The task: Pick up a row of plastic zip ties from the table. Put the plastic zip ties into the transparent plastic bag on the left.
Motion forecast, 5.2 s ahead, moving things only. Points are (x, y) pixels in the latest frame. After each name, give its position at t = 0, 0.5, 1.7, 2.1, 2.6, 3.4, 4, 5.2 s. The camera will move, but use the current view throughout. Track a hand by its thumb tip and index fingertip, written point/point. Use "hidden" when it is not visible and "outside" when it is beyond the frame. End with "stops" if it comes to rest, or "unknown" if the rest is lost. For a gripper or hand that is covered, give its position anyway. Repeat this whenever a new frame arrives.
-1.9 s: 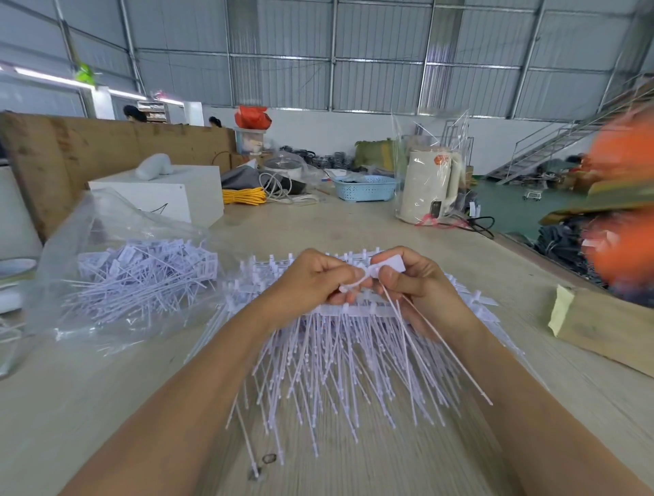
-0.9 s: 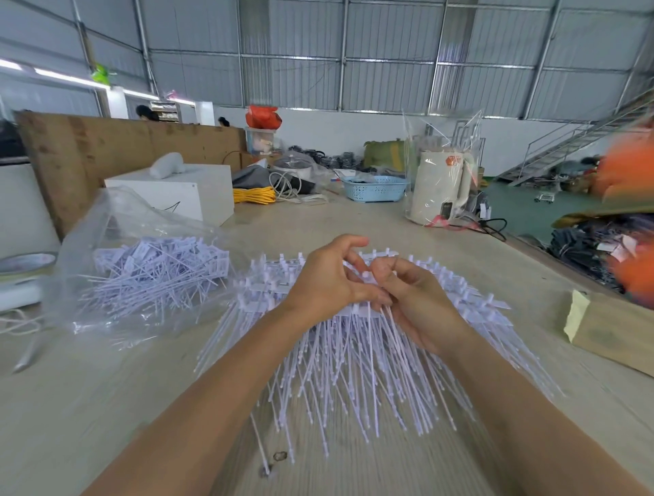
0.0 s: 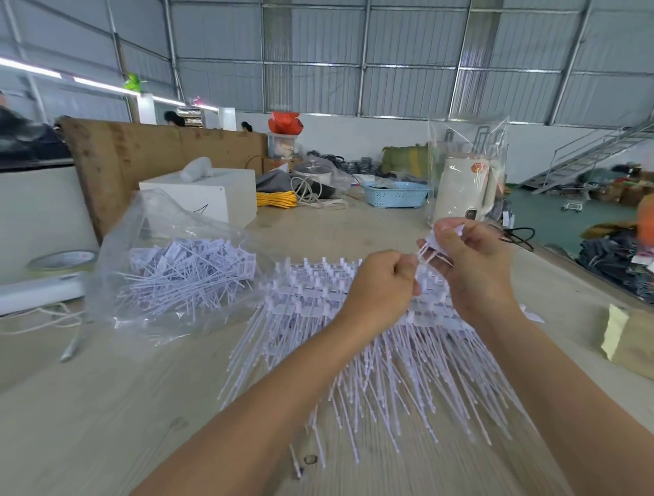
row of white zip ties: (427, 256) (318, 274) hidden hidden hidden hidden hidden hidden
row of white zip ties: hidden hidden hidden hidden hidden (360, 322) (352, 310) (319, 325)
stack of white zip tie rows: (378, 337) (378, 337) (378, 337) (384, 328) (357, 337) (367, 333) (362, 338) (362, 338)
left hand: (410, 255)/(418, 278) (303, 284)/(306, 275) (237, 242)/(225, 228) (390, 312)/(378, 278) (354, 330)/(350, 290) (411, 269)/(400, 267) (351, 290)/(329, 292) (444, 290)/(427, 303)
right hand: (437, 225)/(438, 228) (323, 247)/(325, 252) (266, 253)/(278, 235) (424, 278)/(430, 294) (396, 285)/(402, 307) (492, 301)/(496, 304) (453, 307)/(445, 295) (447, 287)/(446, 291)

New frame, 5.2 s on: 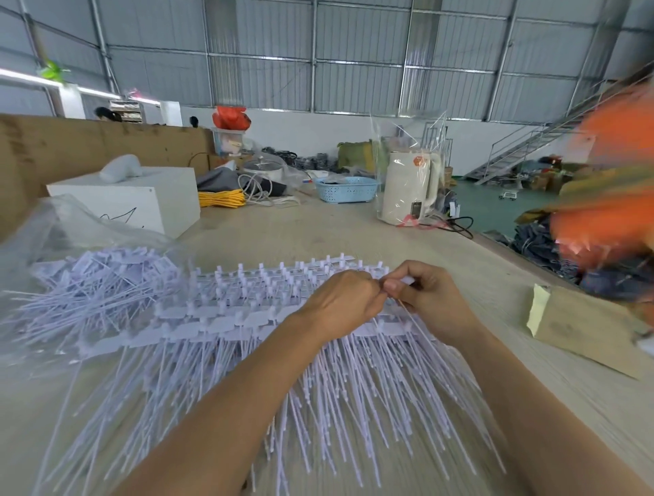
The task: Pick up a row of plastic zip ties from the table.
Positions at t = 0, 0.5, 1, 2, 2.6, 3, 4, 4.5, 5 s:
row of white zip ties: (255, 332) (264, 313) (274, 322) (277, 320) (273, 319) (271, 320) (283, 320) (294, 320) (293, 308)
left hand: (382, 284)/(368, 298) (386, 259)/(380, 289) (392, 291)/(388, 282) (362, 295)/(354, 286) (360, 302)/(348, 322) (361, 276)/(373, 281) (349, 316)/(344, 287) (358, 288)/(355, 289) (358, 263)/(364, 258)
right hand: (384, 281)/(383, 286) (396, 257)/(391, 261) (402, 262)/(398, 256) (362, 279)/(367, 283) (360, 292)/(367, 296) (428, 237)/(425, 239) (346, 284)/(351, 287) (358, 284)/(363, 284) (446, 233)/(445, 236)

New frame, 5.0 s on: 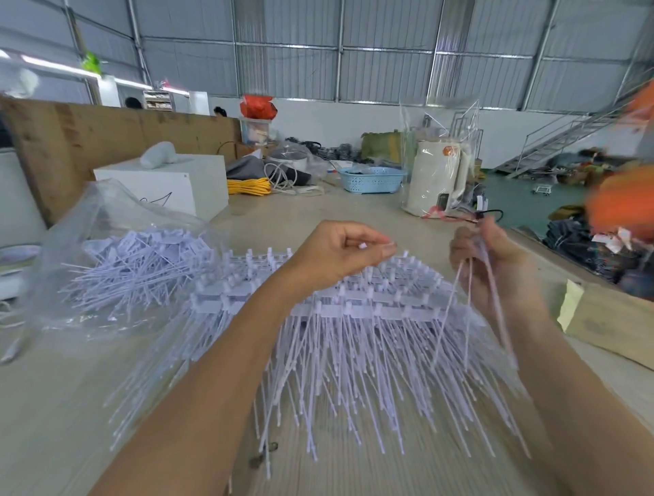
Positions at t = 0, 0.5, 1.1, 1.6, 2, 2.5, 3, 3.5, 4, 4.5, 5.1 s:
row of white zip ties: (322, 289) (340, 292) (356, 292) (363, 293) (357, 285) (359, 290) (366, 291) (367, 290) (389, 275) (367, 283) (373, 293)
left hand: (387, 248)/(394, 243) (371, 282)/(378, 251) (379, 271)/(375, 265) (374, 276)/(374, 286) (348, 266)/(365, 271) (352, 287)/(365, 242) (363, 280)/(357, 256) (358, 279)/(352, 286) (368, 273)/(359, 272) (350, 273)/(363, 243) (361, 276)/(356, 258)
right hand: (477, 221)/(476, 224) (383, 258)/(383, 272) (373, 279)/(386, 287) (373, 276)/(382, 272) (441, 221)/(445, 237) (359, 259)/(362, 282) (370, 266)/(375, 288) (375, 268)/(378, 278) (428, 226)/(418, 221) (384, 248)/(379, 263) (381, 260)/(379, 279)

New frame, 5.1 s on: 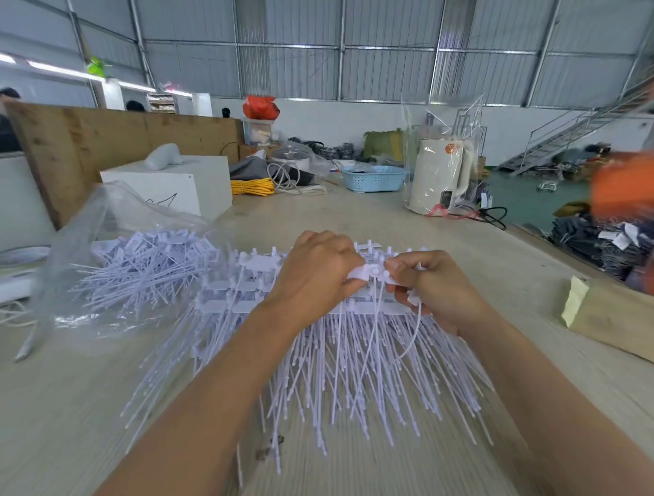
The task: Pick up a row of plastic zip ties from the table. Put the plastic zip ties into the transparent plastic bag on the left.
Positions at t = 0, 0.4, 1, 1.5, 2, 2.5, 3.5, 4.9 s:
row of white zip ties: (376, 290) (379, 290) (530, 237) (381, 257) (367, 213) (345, 223) (155, 257) hidden
left hand: (364, 273)/(358, 256) (360, 274)/(342, 289) (374, 293)/(362, 292) (425, 280)/(406, 235) (380, 225)/(388, 238) (371, 218)/(363, 235) (143, 273)/(149, 293) (195, 255)/(181, 229)
right hand: (383, 258)/(382, 277) (386, 261)/(380, 277) (534, 192)/(540, 192) (383, 210)/(383, 222) (362, 119)/(357, 140) (353, 114)/(313, 169) (136, 214)/(153, 233) (231, 241)/(239, 234)

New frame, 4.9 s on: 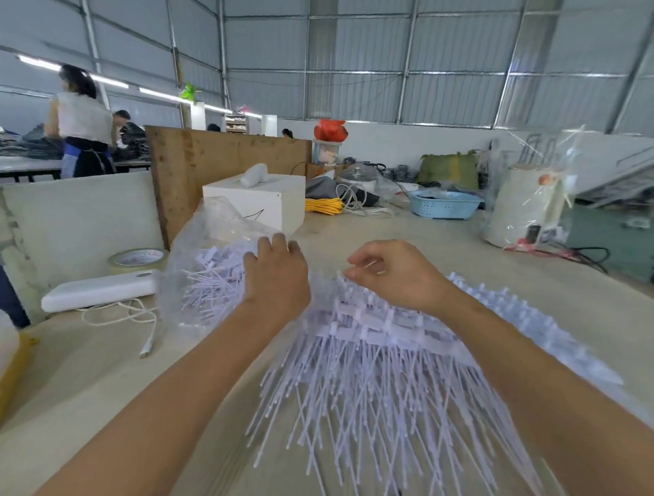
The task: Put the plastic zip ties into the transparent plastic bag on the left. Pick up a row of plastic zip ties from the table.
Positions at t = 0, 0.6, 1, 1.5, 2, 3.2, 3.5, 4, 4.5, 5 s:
row of white zip ties: hidden (418, 359) (458, 321) (486, 287) (494, 322) (459, 311) (485, 311) (500, 322) (514, 327) (517, 334)
left hand: (297, 275)/(286, 248) (431, 361)/(425, 338) (463, 323)/(458, 304) (511, 284)/(497, 272) (510, 327)/(501, 318) (502, 302)/(498, 315) (456, 309)/(499, 303) (501, 329)/(519, 298) (515, 319)/(514, 302) (522, 328)/(514, 327)
right hand: (342, 267)/(345, 260) (498, 324)/(488, 327) (503, 312)/(489, 316) (515, 286)/(504, 282) (525, 308)/(515, 318) (619, 273)/(610, 290) outside (584, 309)/(590, 309) (535, 311)/(521, 325) (517, 306)/(528, 328)

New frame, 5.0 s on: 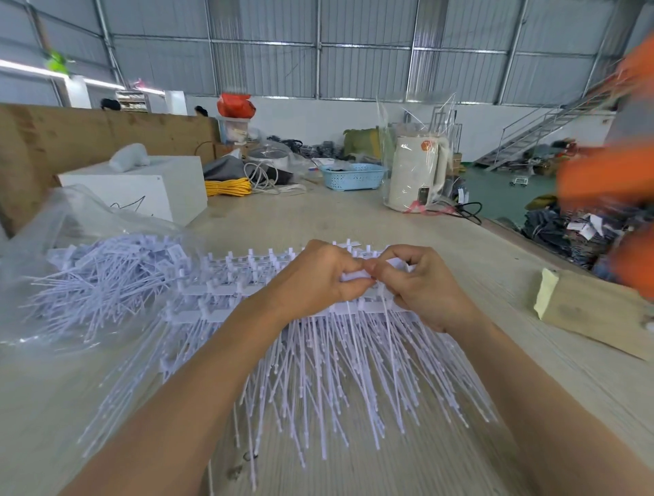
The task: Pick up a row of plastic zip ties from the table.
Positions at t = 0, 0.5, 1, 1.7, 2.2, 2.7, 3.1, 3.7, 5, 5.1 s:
row of white zip ties: (368, 284) (413, 261) (372, 273) (369, 270) (358, 268) (509, 247) (389, 276) (408, 281) (306, 262) (266, 262)
left hand: (371, 278)/(368, 279) (355, 253)/(358, 239) (374, 274)/(361, 205) (363, 231)/(355, 258) (359, 253)/(341, 259) (340, 241)/(337, 248) (383, 250)/(388, 257) (421, 289)/(407, 234) (283, 267)/(295, 290) (246, 275)/(254, 259)
right hand: (365, 259)/(374, 277) (463, 216)/(462, 220) (394, 227)/(387, 248) (379, 232)/(385, 261) (370, 245)/(370, 255) (512, 188)/(518, 209) (391, 245)/(398, 244) (418, 201)/(397, 217) (312, 218)/(329, 239) (265, 216)/(282, 235)

